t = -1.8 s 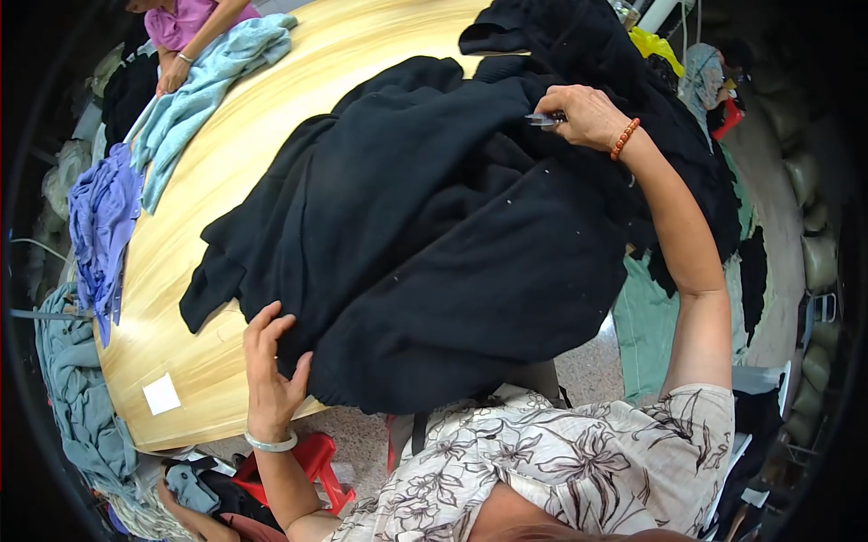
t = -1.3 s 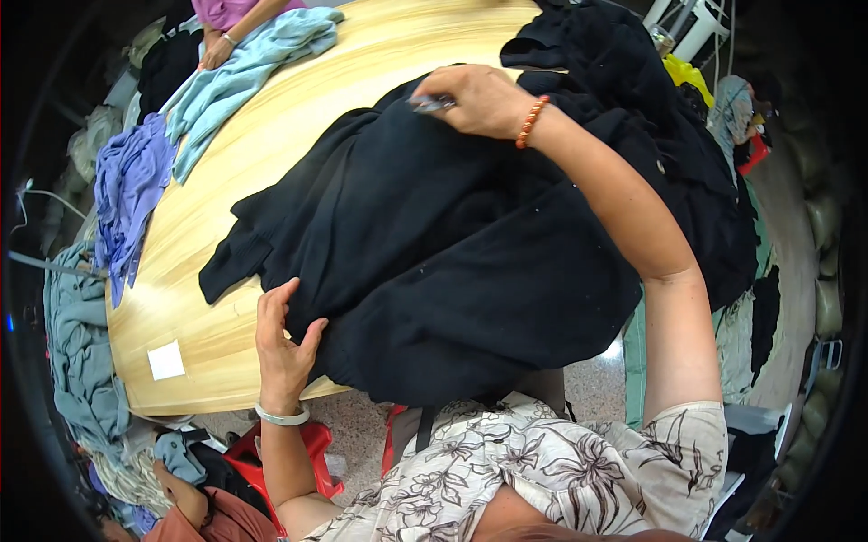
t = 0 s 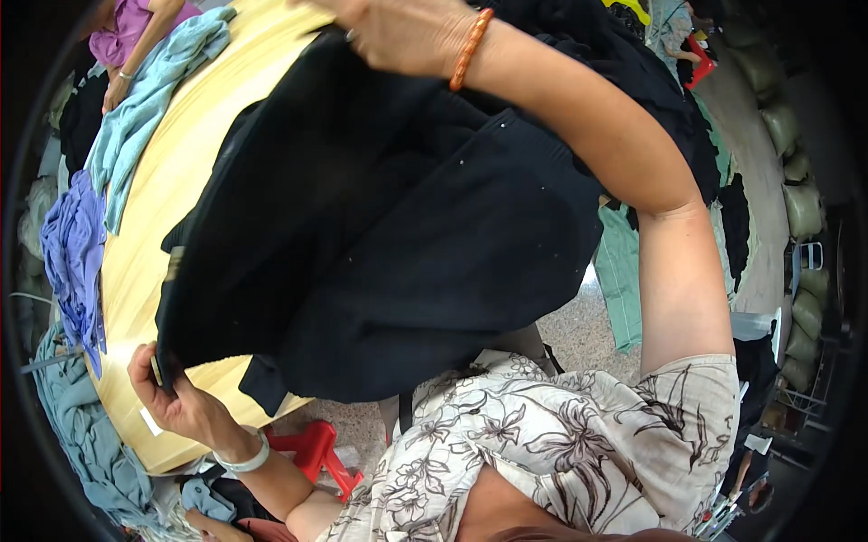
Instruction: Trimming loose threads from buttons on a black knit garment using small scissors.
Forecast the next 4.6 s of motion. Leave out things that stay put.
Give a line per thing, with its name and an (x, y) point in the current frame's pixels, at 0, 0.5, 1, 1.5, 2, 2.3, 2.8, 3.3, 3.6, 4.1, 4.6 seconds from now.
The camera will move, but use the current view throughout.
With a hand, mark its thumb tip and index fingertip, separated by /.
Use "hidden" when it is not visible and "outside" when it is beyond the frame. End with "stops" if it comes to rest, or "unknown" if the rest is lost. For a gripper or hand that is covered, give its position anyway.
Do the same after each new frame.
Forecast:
black knit cardigan with buttons: (387, 224) (389, 223) (385, 240) (380, 250) (383, 252) (374, 256) (376, 243) (374, 239) (375, 240) (369, 246) (371, 248)
small black thread snips: hidden (583, 38) (639, 137) (584, 218) (560, 258) (508, 300) (355, 352) (377, 359) (372, 365) (374, 352) (377, 369)
left hand: (168, 351)/(151, 341) (288, 365)/(292, 338) (335, 371)/(328, 371) (353, 345)/(341, 319) (347, 366)/(345, 363) (363, 384)/(359, 384) (352, 363)/(331, 334) (345, 356)/(341, 348) (337, 359)/(339, 352) (333, 358)/(341, 350) (328, 357)/(338, 350)
right hand: (362, 9)/outside (592, 40)/(583, 27) (619, 135)/(631, 127) (561, 208)/(572, 199) (535, 248)/(547, 241) (482, 291)/(485, 285) (371, 340)/(350, 328) (377, 350)/(352, 338) (371, 355)/(342, 343) (362, 356)/(339, 345) (375, 347)/(348, 347)

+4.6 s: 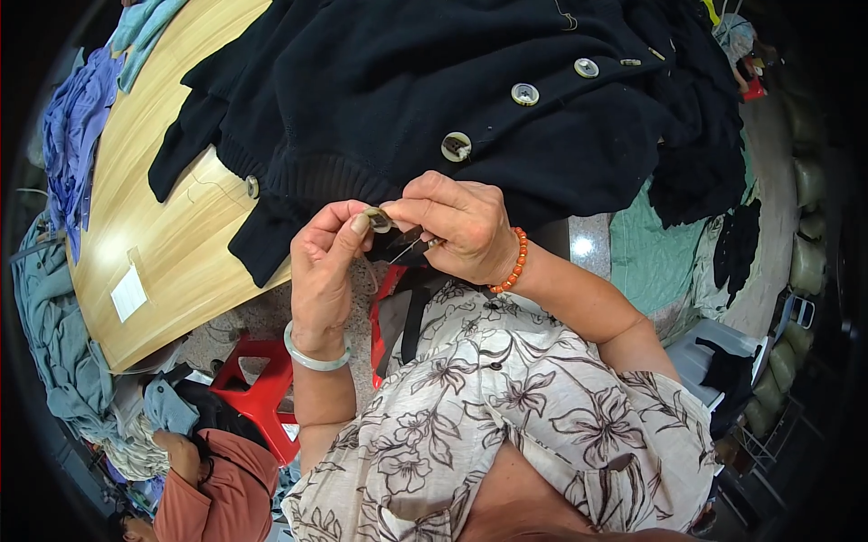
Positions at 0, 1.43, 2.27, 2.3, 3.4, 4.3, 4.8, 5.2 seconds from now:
black knit cardigan with buttons: (448, 98) (468, 104) (484, 107) (484, 107) (482, 108) (475, 105) (470, 108) (469, 109)
small black thread snips: (418, 240) (548, 215) (548, 201) (546, 201) (452, 176) (460, 176) (493, 155) (490, 144)
left hand: (361, 214)/(373, 211) (460, 163)/(463, 117) (434, 167)/(438, 157) (433, 166)/(437, 158) (430, 169)/(429, 167) (435, 212)/(430, 184) (412, 204)/(408, 167) (447, 182)/(455, 140)
right hand: (417, 216)/(392, 204) (509, 209)/(533, 208) (514, 198)/(537, 195) (514, 198)/(536, 193) (456, 191)/(473, 178) (451, 181)/(453, 132) (477, 164)/(478, 161) (474, 157)/(471, 158)

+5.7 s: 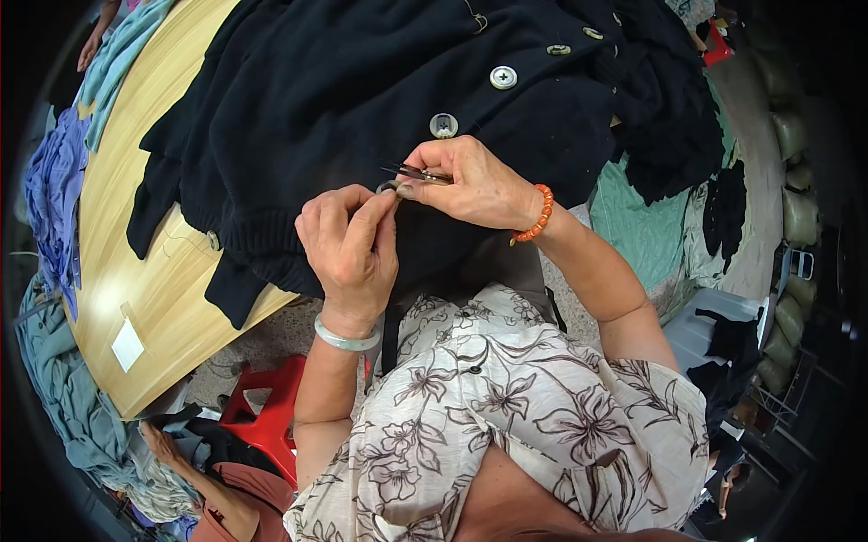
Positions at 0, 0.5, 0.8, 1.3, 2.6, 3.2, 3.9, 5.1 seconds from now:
black knit cardigan with buttons: (404, 135) (402, 134) (406, 133) (409, 129) (438, 116) (444, 121) (449, 118) (422, 115)
small black thread snips: (418, 173) (431, 196) (397, 206) (499, 150) (484, 152) (474, 178) (490, 170) (497, 103)
left hand: (390, 207)/(387, 194) (371, 221)/(369, 213) (373, 225)/(372, 217) (454, 295)/(439, 293) (421, 163)/(417, 166) (447, 186)/(451, 182) (477, 268)/(472, 272) (395, 175)/(409, 134)
right hand: (401, 190)/(406, 191) (428, 216)/(431, 184) (413, 221)/(427, 203) (474, 171)/(496, 143) (476, 164)/(480, 162) (486, 191)/(500, 182) (496, 187)/(514, 171) (482, 103)/(466, 103)

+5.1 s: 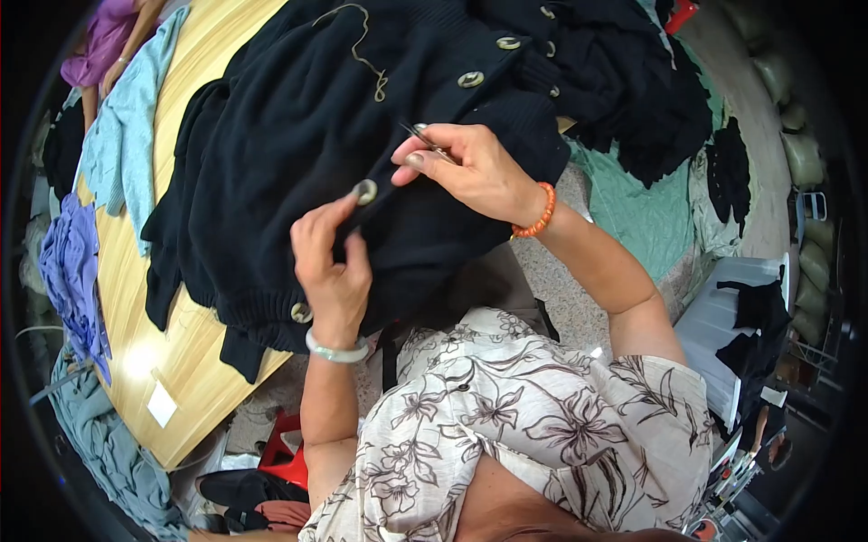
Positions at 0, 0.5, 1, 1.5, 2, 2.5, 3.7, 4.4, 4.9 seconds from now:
black knit cardigan with buttons: (359, 176) (371, 163) (382, 162) (387, 160) (391, 155) (398, 159) (396, 164) stops
small black thread snips: (429, 144) (442, 124) (530, 158) (535, 167) (530, 172) (506, 187) (456, 200) (463, 214) (490, 178)
left hand: (354, 232)/(353, 196) (364, 220)/(365, 193) (423, 211)/(421, 190) (463, 185)/(426, 151) (439, 173)/(437, 166) (429, 196)/(429, 194) (436, 200)/(434, 200) (449, 219)/(451, 212) (507, 329)/(491, 313)
right hand: (412, 149)/(401, 152) (451, 132)/(436, 100) (531, 158)/(522, 140) (532, 167)/(526, 150) (528, 171)/(523, 157) (500, 204)/(502, 176) (466, 216)/(477, 201) (468, 226)/(477, 211) (482, 200)/(497, 176)

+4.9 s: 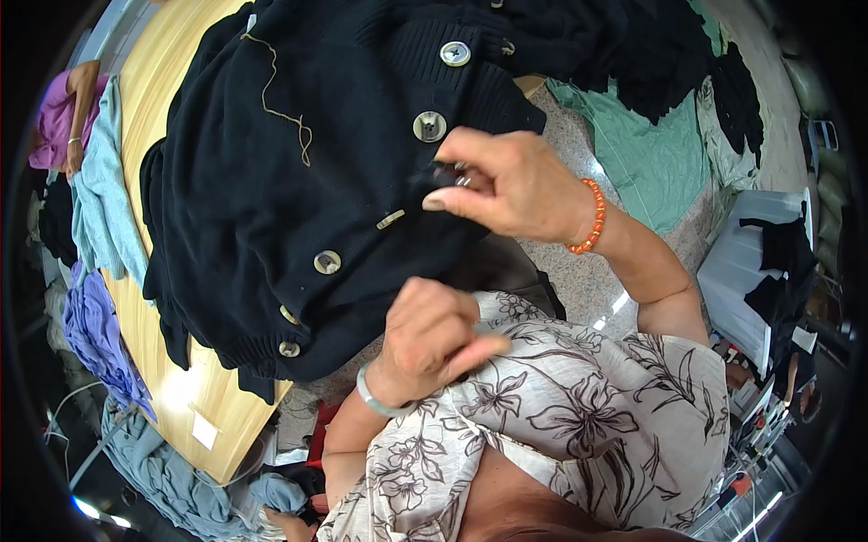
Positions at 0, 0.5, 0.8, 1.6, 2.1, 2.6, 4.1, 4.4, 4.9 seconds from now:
black knit cardigan with buttons: (332, 190) (327, 197) (322, 201) (334, 184) (337, 179) (344, 168) (351, 179) (353, 177) (346, 174)
small black thread snips: (445, 175) (407, 167) (407, 167) (488, 114) (460, 153) (510, 154) (419, 193) (421, 190) (408, 196)
left hand: (490, 338)/(466, 328) (395, 227)/(371, 198) (394, 220)/(377, 198) (359, 251)/(356, 253) (429, 172)/(406, 133) (431, 143)/(401, 136) (411, 192)/(406, 190) (414, 197)/(410, 197) (381, 199)/(379, 202)
right hand: (440, 202)/(454, 170) (393, 191)/(406, 194) (391, 192)/(406, 202) (454, 125)/(447, 106) (446, 163)/(428, 152) (492, 155)/(473, 153) (432, 210)/(442, 188) (432, 209)/(442, 186) (426, 213)/(430, 187)

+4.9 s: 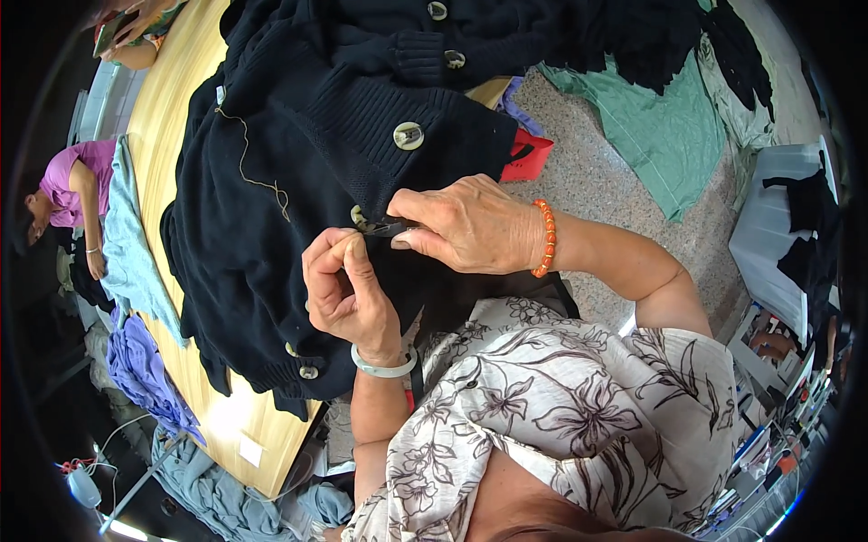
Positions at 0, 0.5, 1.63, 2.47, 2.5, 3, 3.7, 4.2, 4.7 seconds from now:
black knit cardigan with buttons: (323, 221) (319, 222) (327, 206) (287, 233) (288, 235) (311, 210) (316, 211) stops
small black thread snips: (387, 228) (373, 232) (458, 98) (494, 89) (494, 91) (448, 120) (456, 126) (459, 118) (466, 99)
left hand: (358, 237)/(358, 239) (355, 246)/(353, 245) (432, 167)/(385, 130) (440, 155)/(430, 155) (441, 158)/(432, 159) (380, 183)/(377, 183) (419, 182)/(396, 183) (395, 189)/(395, 194) (428, 202)/(397, 182)
right hand: (405, 241)/(407, 215) (391, 245)/(396, 222) (429, 118)/(415, 105) (462, 111)/(454, 100) (463, 112)/(455, 101) (417, 141)/(407, 128) (422, 147)/(410, 134) (427, 138)/(415, 128) (436, 123)/(423, 118)

